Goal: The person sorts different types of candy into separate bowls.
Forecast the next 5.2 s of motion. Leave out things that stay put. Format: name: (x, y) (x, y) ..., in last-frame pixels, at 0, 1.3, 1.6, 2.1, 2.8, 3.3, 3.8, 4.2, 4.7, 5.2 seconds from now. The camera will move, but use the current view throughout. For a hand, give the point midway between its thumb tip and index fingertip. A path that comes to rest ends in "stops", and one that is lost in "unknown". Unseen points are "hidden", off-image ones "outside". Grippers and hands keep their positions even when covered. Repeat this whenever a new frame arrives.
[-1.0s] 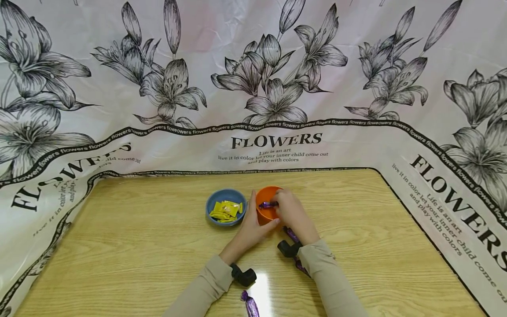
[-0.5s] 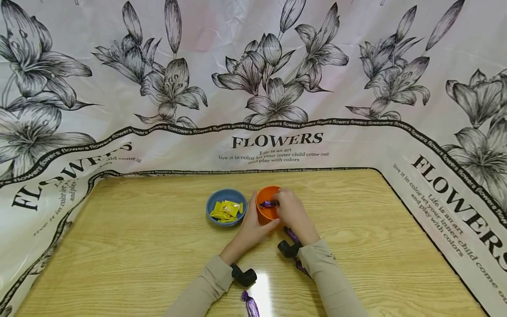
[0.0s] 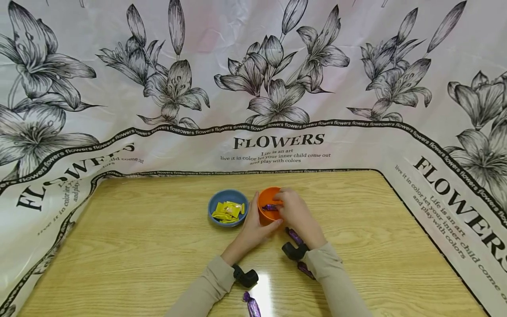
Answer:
purple wrapped candy: (253, 307) (253, 307) hidden hidden hidden (236, 283) (253, 219) (274, 202) (274, 212) (273, 212)
right hand: (279, 203) (249, 309) outside outside outside (245, 276) (260, 221) (278, 203) (281, 211) (279, 212)

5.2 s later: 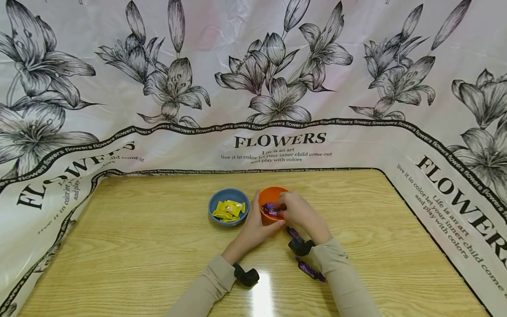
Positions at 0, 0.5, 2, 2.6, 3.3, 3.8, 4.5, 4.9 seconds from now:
purple wrapped candy: (295, 236) (295, 236) (297, 236) (299, 229) (281, 199) (275, 202) stops
right hand: (280, 211) (285, 207) (303, 238) (305, 229) (288, 200) (281, 201) stops

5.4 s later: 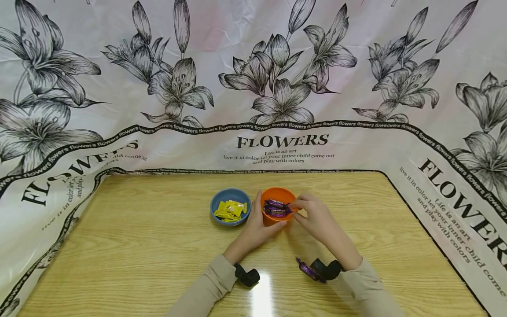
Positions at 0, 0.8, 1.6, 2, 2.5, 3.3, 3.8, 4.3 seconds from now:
purple wrapped candy: (309, 270) (309, 270) (309, 268) (306, 253) (297, 219) (278, 207) stops
right hand: (293, 211) (310, 272) (313, 271) (311, 253) (299, 220) (282, 207) stops

